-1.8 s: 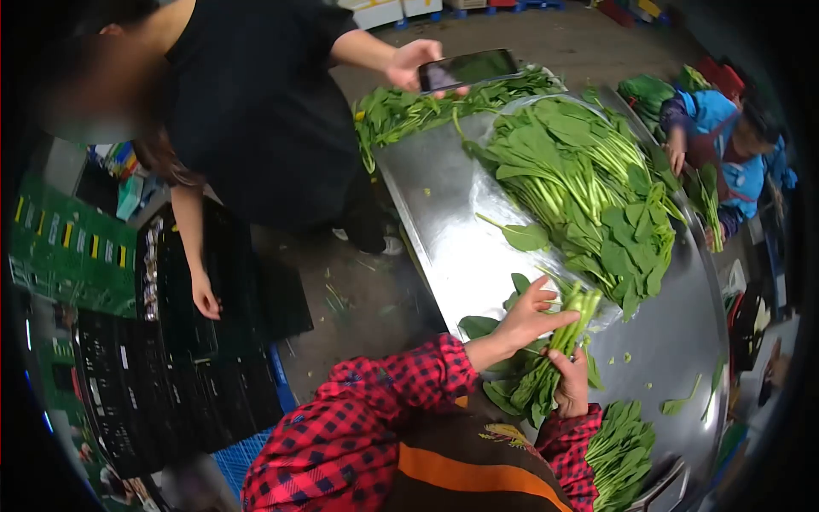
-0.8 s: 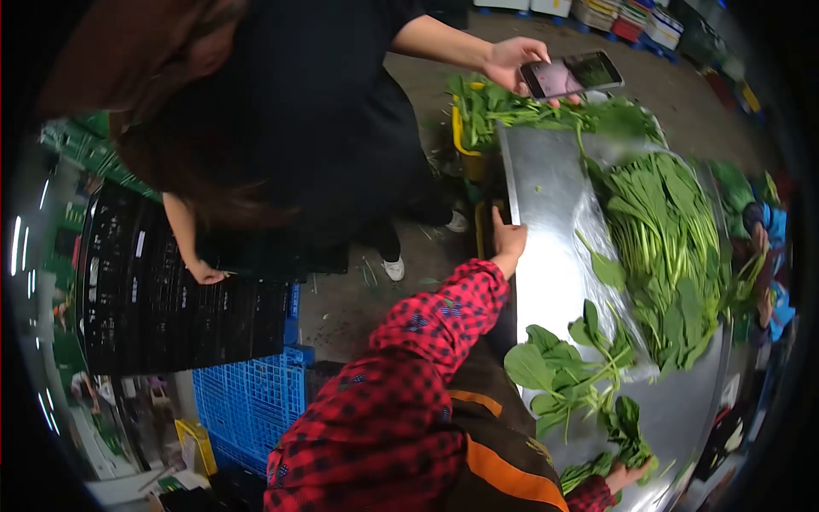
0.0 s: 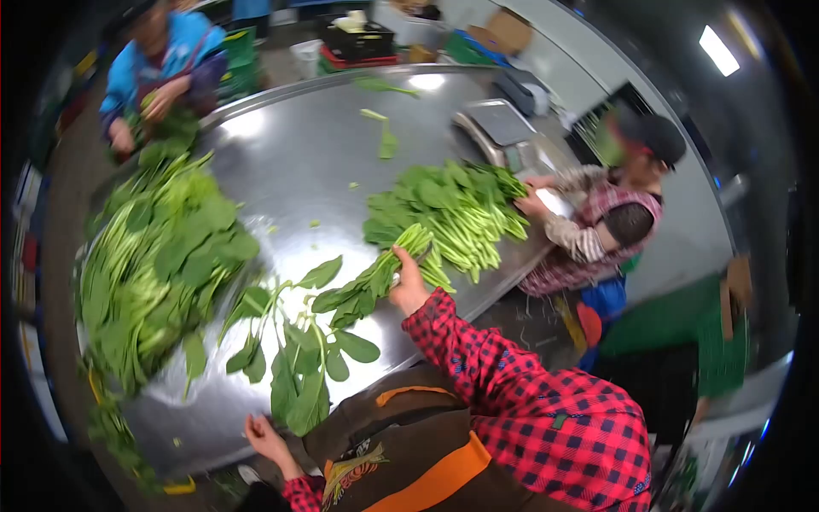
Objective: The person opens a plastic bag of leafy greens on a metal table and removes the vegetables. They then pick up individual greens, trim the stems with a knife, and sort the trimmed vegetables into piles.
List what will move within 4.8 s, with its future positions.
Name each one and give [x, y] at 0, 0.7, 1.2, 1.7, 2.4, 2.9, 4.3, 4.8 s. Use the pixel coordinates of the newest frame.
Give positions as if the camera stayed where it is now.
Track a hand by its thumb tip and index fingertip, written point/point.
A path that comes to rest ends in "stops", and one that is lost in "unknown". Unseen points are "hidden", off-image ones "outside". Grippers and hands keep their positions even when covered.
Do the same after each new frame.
curved knife with pale handle: hidden [461, 233] [362, 263] [350, 276] [357, 279] [349, 276] [297, 299] [299, 304]
bunch of leafy greens: hidden hidden hidden hidden hidden [143, 298] [184, 319] [151, 299]
left hand: [259, 419]/[248, 416] [298, 392]/[266, 393] [303, 397]/[278, 382] [262, 385]/[233, 380] [211, 337]/[208, 334] [140, 296]/[138, 286] [190, 313]/[182, 309] [156, 303]/[147, 295]
right hand: [394, 247]/[387, 247] [448, 220]/[446, 225] [348, 258]/[346, 255] [339, 278]/[341, 268] [349, 286]/[348, 275] [342, 287]/[340, 277] [306, 329]/[310, 312] [309, 327]/[314, 316]

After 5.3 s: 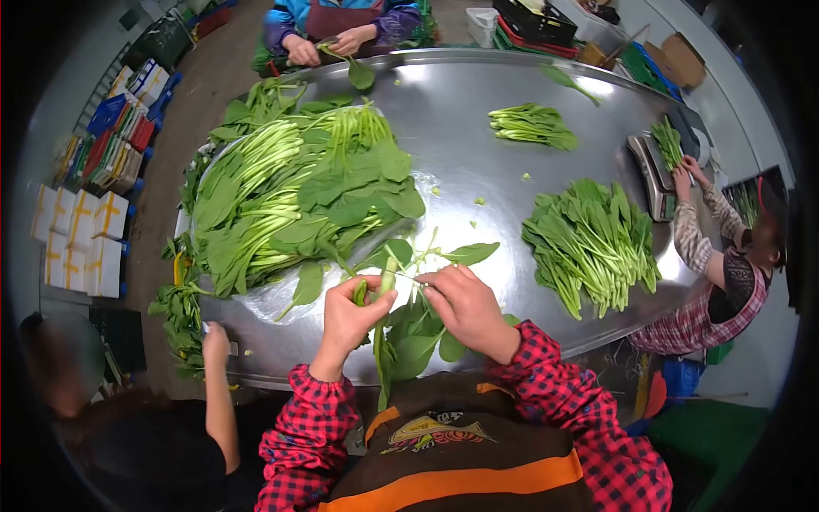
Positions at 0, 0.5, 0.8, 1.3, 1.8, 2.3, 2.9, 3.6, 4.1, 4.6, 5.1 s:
curved knife with pale handle: [415, 279] [444, 275] [451, 288] [455, 282] [455, 280] [420, 270] [466, 238] [446, 175] [396, 123] [453, 241] [453, 248]
bunch of leafy greens: [381, 317] [387, 334] [304, 288] [295, 270] [286, 250] [408, 334] [400, 319] [324, 196] [335, 197] [376, 244] [397, 319]
large handful of leafy greens: [358, 160] [358, 160] [358, 160] [358, 160] [358, 160] [358, 160] [358, 160] [358, 160] [370, 168] [413, 260] [412, 268]
left hand: [392, 295]/[386, 286] [358, 285]/[375, 281] [313, 253]/[309, 250] [277, 227]/[276, 215] [290, 240]/[281, 227] [418, 289]/[411, 285] [423, 279]/[386, 244] [337, 139]/[333, 143] [355, 137]/[349, 139] [393, 219]/[383, 202] [416, 305]/[399, 284]
right hand: [431, 293]/[427, 281] [452, 302]/[450, 293] [457, 311]/[456, 303] [460, 306]/[459, 299] [459, 302]/[459, 293] [451, 283]/[445, 271] [454, 265]/[458, 260] [433, 197]/[433, 198] [381, 134]/[385, 144] [432, 249]/[439, 243] [438, 283]/[435, 273]

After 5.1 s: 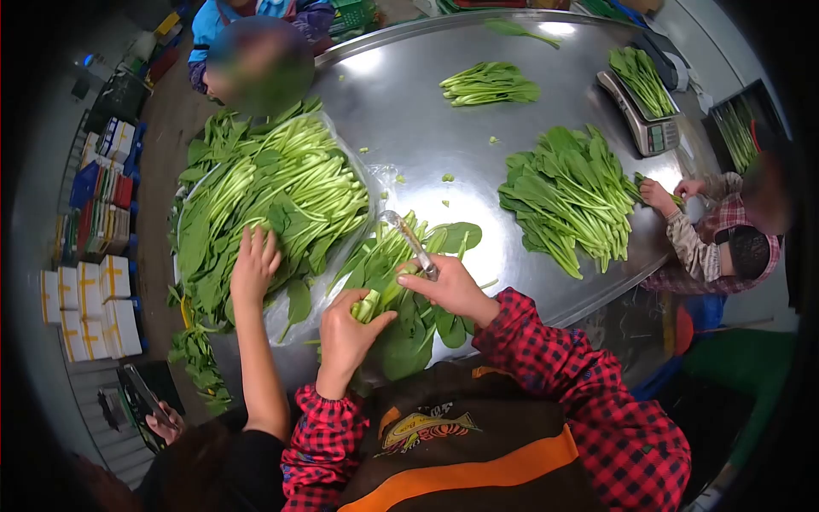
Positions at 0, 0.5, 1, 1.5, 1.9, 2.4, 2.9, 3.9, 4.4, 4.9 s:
curved knife with pale handle: [412, 243] [429, 280] [441, 308] [458, 244] [427, 290] [604, 226] [609, 209] [477, 279] [496, 294] [467, 269]
bunch of leafy greens: [374, 326] [387, 357] [348, 362] [380, 328] [437, 327] [572, 218] [580, 186] hidden hidden hidden
bunch of leafy greens: hidden hidden hidden hidden hidden hidden [429, 258] [444, 301] [444, 321] [440, 335]
left hand: [387, 310]/[366, 293] [399, 339]/[381, 330] [351, 336]/[343, 325] [299, 298]/[311, 279] [384, 249]/[398, 244] [435, 260]/[439, 261] [426, 266]/[422, 266] [459, 294]/[450, 279] [460, 312]/[455, 296] [460, 315]/[448, 294]
right hand: [402, 284]/[400, 273] [423, 326]/[425, 321] [452, 328]/[457, 323] [451, 271]/[446, 270] [435, 334]/[436, 316] [592, 207]/[582, 205] [597, 196]/[595, 196] [483, 283]/[481, 276] [485, 303]/[485, 295] [457, 300]/[465, 298]

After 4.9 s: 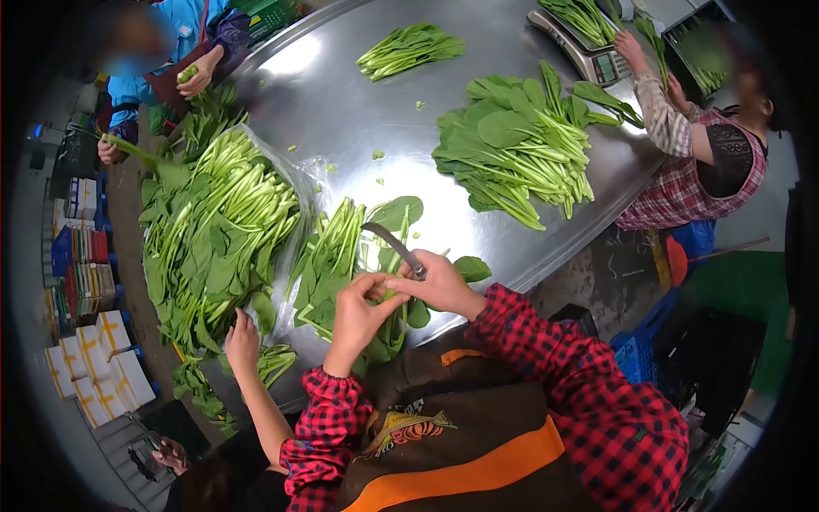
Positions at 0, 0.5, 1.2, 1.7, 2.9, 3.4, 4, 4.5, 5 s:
curved knife with pale handle: [398, 248] [399, 262] [452, 212] [431, 243] [388, 232] [396, 227] [430, 224] [419, 215] [411, 213]
bunch of leafy greens: [384, 323] [383, 311] [396, 256] [377, 278] [361, 284] [371, 299] [331, 281] [344, 257] [350, 244]
left hand: [401, 297]/[384, 278] [394, 299]/[389, 288] [409, 224]/[394, 224] [395, 247]/[393, 245] [381, 256]/[375, 254] [395, 276]/[385, 266] [332, 237]/[326, 240] [345, 220]/[330, 221] [353, 218]/[339, 211]
right hand: [391, 284]/[404, 278] [404, 299]/[413, 290] [454, 230]/[457, 226] [445, 252]/[446, 247] [414, 242]/[412, 236] [404, 254]/[402, 247] [433, 247]/[436, 245] [423, 236]/[427, 235] [416, 234]/[420, 233]

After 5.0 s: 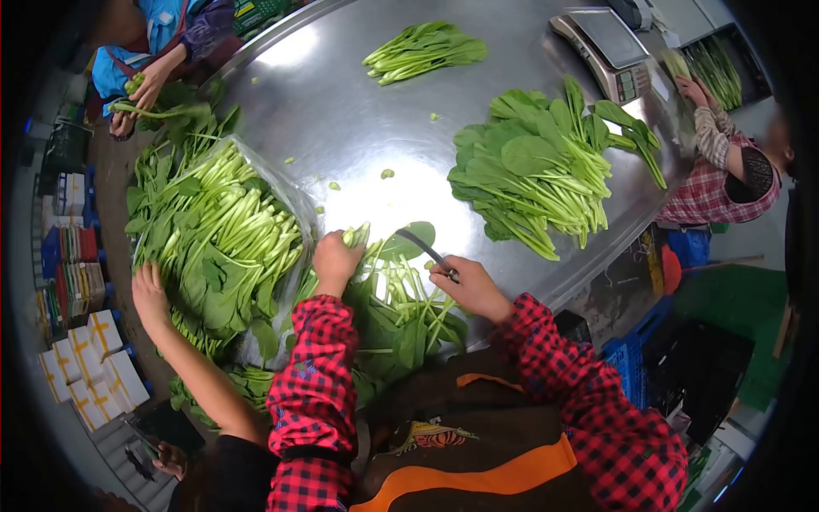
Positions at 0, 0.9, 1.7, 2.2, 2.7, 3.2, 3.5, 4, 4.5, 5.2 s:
curved knife with pale handle: [429, 252] [436, 257] [371, 286] [365, 318] [577, 207] [559, 205] [512, 208] [476, 224] [386, 289] [407, 280]
bunch of leafy greens: [358, 275] [350, 351] [352, 367] [381, 356] [555, 187] [547, 182] hidden hidden hidden hidden
small bunch of leafy greens: hidden hidden hidden hidden hidden hidden hidden [261, 271] [347, 343] [289, 310]
left hand: [361, 248]/[345, 238] [338, 318]/[326, 316] [301, 343]/[297, 313] [328, 303]/[335, 292] [355, 292]/[357, 283] [333, 297]/[329, 289] [260, 248]/[258, 247] [283, 264]/[269, 257] [342, 315]/[339, 304] [288, 278]/[283, 276]
right hand: [435, 277]/[437, 273] [444, 277]/[444, 271] [380, 315]/[374, 302] [381, 369]/[382, 349] [568, 185]/[559, 185] [542, 199]/[541, 192] [497, 210]/[497, 203] [460, 234]/[458, 228] [400, 305]/[400, 299] [419, 298]/[421, 292]

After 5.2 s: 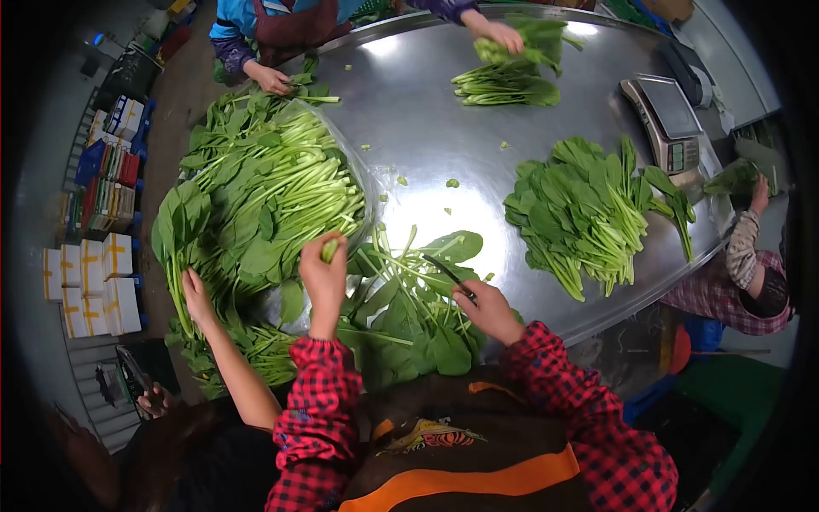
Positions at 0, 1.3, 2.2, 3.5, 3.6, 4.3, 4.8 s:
curved knife with pale handle: [450, 276] [468, 285] [456, 279] [463, 270] [469, 253] [474, 274] [466, 276]
small bunch of leafy greens: [337, 271] [399, 322] [328, 208] [344, 300] [374, 323] [363, 332] [314, 236]
left hand: [346, 242]/[342, 239] [419, 302]/[405, 294] [331, 195]/[327, 183] [347, 243]/[332, 228] [383, 264]/[366, 251] [345, 261]/[346, 263] [305, 175]/[299, 180]
right hand: [457, 295]/[459, 292] [464, 294]/[464, 289] [465, 298]/[468, 293] [476, 284]/[475, 278] [473, 279]/[467, 272] [481, 292]/[482, 290] [474, 294]/[475, 287]

